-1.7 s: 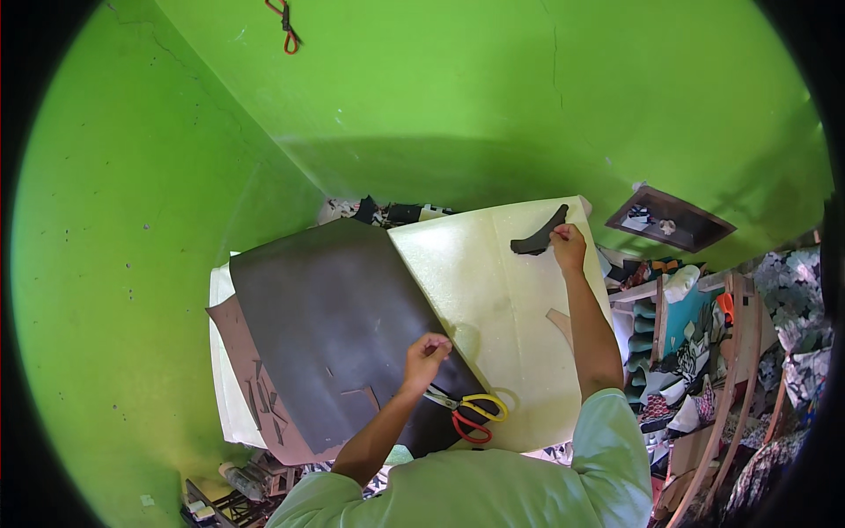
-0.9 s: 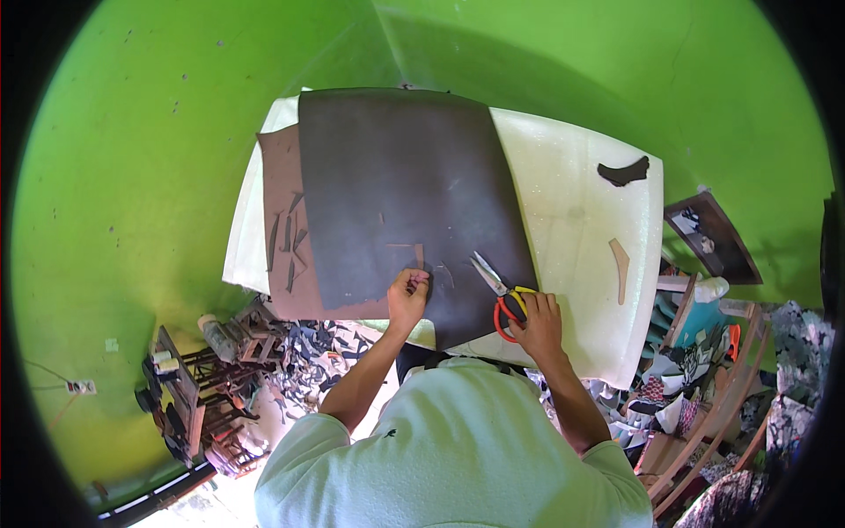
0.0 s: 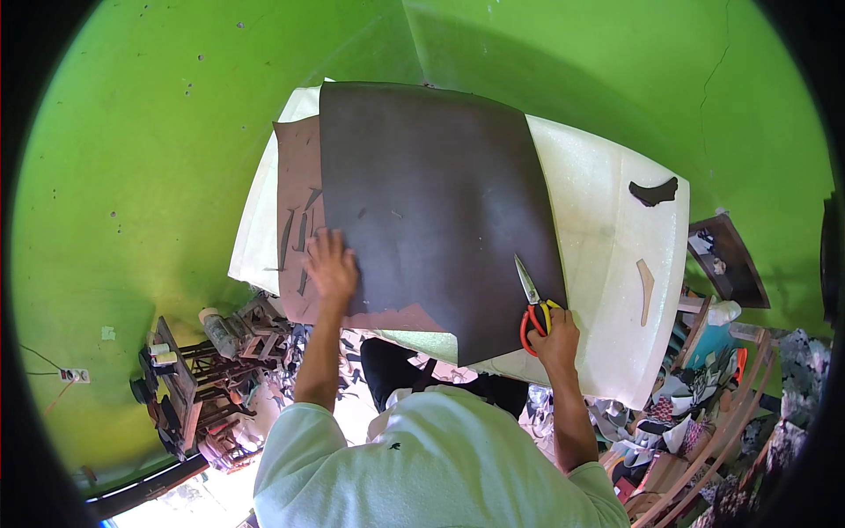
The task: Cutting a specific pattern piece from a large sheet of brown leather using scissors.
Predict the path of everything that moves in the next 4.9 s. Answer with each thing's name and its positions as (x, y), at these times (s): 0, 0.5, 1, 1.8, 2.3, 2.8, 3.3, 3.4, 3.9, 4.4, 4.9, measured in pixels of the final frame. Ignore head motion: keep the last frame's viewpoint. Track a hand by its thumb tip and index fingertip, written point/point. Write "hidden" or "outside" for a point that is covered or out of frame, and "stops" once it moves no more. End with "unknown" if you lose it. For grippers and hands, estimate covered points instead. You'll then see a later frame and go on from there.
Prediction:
scissors with red and yellow handles: (535, 304) (530, 301) (486, 327) (506, 373) (507, 388) (507, 400) (492, 401) (487, 398) (479, 390) stops
large dark brown leather sheet: (436, 211) (429, 201) (431, 205) (430, 214) (438, 211) (438, 216) (440, 220) (440, 221) (441, 220) (440, 226) (442, 229)
bunch of dark leather scraps: (301, 235) (301, 234) (274, 240) (283, 248) stops
left hand: (349, 255)/(337, 233) (440, 273)/(443, 243) (294, 227)/(284, 214) (397, 327)/(394, 321) (460, 355)/(455, 346) (475, 343)/(476, 344) (473, 350)/(477, 350) (473, 351)/(476, 350) (475, 356)/(471, 354) (475, 356)/(462, 358) (476, 356)/(460, 358)
right hand: (537, 332)/(551, 312) (534, 328)/(546, 319) (482, 352)/(485, 344) (508, 387)/(499, 377) (507, 405)/(502, 396) (512, 416)/(504, 409) (503, 417)/(484, 409) (500, 412)/(478, 407) (488, 404)/(468, 407) (483, 408)/(466, 405) (476, 408)/(464, 399)

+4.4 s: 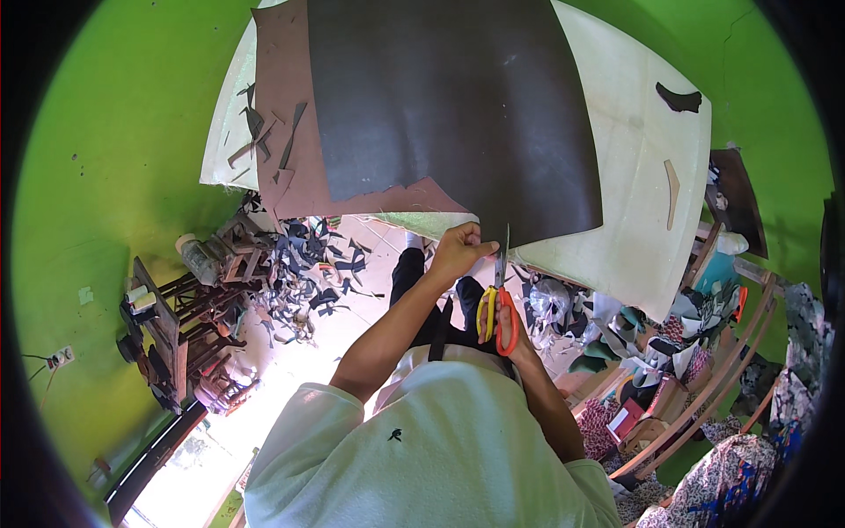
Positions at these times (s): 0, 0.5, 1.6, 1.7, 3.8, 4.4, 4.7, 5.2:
scissors with red and yellow handles: (499, 285) (497, 285) (494, 290) (495, 289) (493, 270) stops
right hand: (509, 307)/(485, 306) (499, 309)/(480, 299) (487, 308)/(482, 306) (487, 307)/(482, 306) (488, 285)/(474, 286) (486, 283)/(479, 288) stops

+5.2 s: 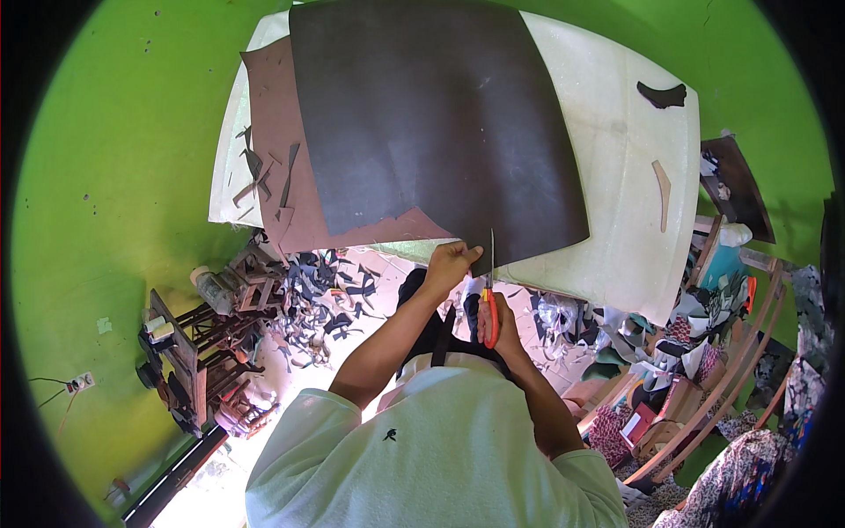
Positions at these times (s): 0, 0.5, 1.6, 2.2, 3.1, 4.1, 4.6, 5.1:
scissors with red and yellow handles: (488, 286) (512, 305) (540, 269) (531, 261) (520, 257) stops
large dark brown leather sheet: (429, 125) (432, 117) (432, 111) (425, 104) (423, 104) (426, 113) stops
left hand: (481, 247)/(470, 266) (480, 239)/(476, 249) (476, 238)/(481, 242) (484, 237)/(491, 238) (488, 237)/(488, 246) (473, 232)/(479, 241) (465, 227)/(471, 242) (469, 226)/(476, 231)
right hand: (485, 301)/(480, 304) (532, 314)/(500, 320) (565, 256)/(542, 299) (561, 258)/(533, 285) (547, 253)/(523, 278) (534, 261)/(529, 282) stops

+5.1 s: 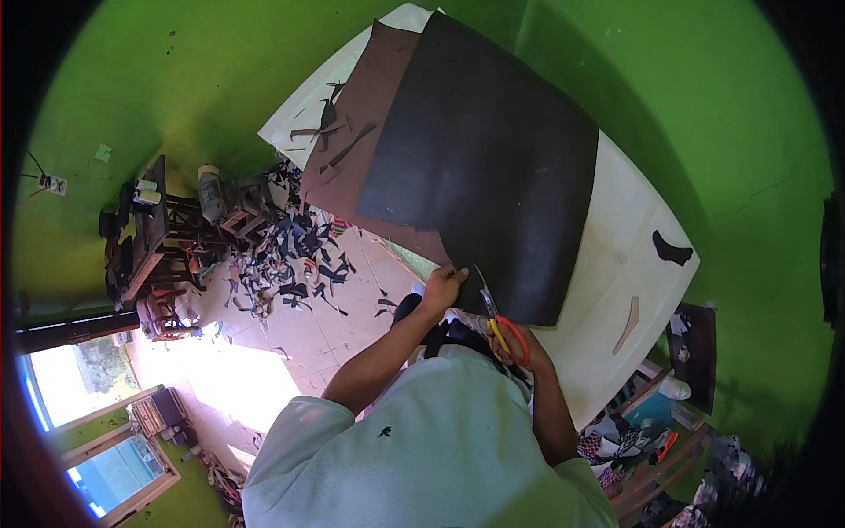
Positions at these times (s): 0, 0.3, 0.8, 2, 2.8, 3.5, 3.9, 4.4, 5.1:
scissors with red and yellow handles: (494, 315) (497, 314) (492, 302) (485, 303) (481, 295) stops
left hand: (466, 269)/(469, 276) (467, 271)/(467, 275) (466, 275)/(465, 281) (465, 274)/(470, 277) (461, 258)/(464, 267) (463, 259)/(467, 272) (462, 260)/(467, 271) (462, 260)/(466, 273) (460, 250)/(462, 263)
right hand: (503, 319)/(491, 334) (507, 320)/(494, 337) (508, 306)/(489, 323) (497, 310)/(482, 325) (491, 298)/(473, 316) (489, 303)/(472, 320) (489, 298)/(472, 317) (486, 296)/(475, 317) (486, 292)/(474, 316)

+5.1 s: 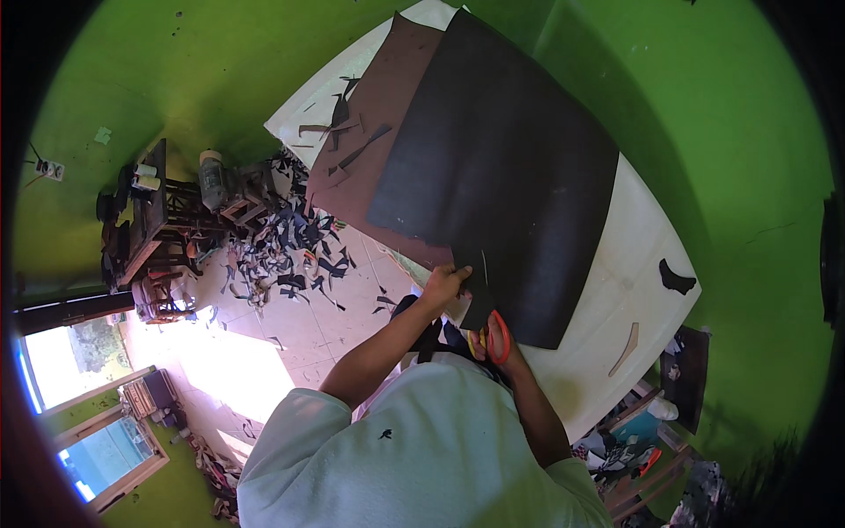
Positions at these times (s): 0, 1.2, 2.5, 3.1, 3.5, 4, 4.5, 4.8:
scissors with red and yellow handles: (492, 312) (497, 312) (502, 302) (502, 288) (500, 287) stops
right hand: (493, 311)/(478, 333) (501, 311)/(483, 331) (505, 304)/(498, 323) (513, 292)/(500, 302) (510, 293)/(498, 305) (508, 291)/(495, 305) (521, 279)/(497, 308) (519, 279)/(486, 304)

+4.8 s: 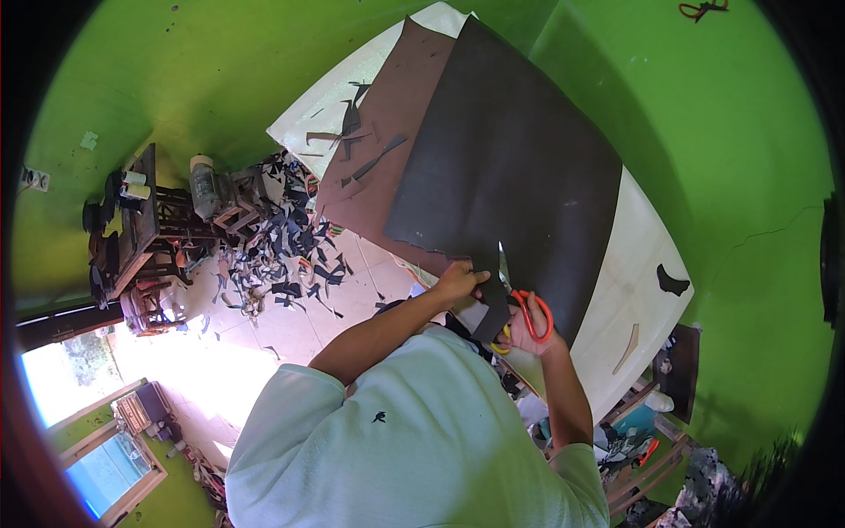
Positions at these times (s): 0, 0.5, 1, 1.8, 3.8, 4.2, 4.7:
scissors with red and yellow handles: (511, 294) (513, 292) (512, 296) (510, 294) (529, 289) (529, 289) (525, 273)
left hand: (488, 272)/(487, 279) (487, 272)/(486, 279) (489, 274)/(486, 281) (488, 274)/(485, 281) (487, 279)/(473, 263) (486, 277)/(470, 283) (487, 281)/(486, 277)
right hand: (533, 289)/(503, 314) (534, 285)/(507, 315) (525, 296)/(509, 315) (524, 298)/(510, 316) (537, 296)/(534, 307) (539, 294)/(531, 307) (537, 272)/(535, 290)

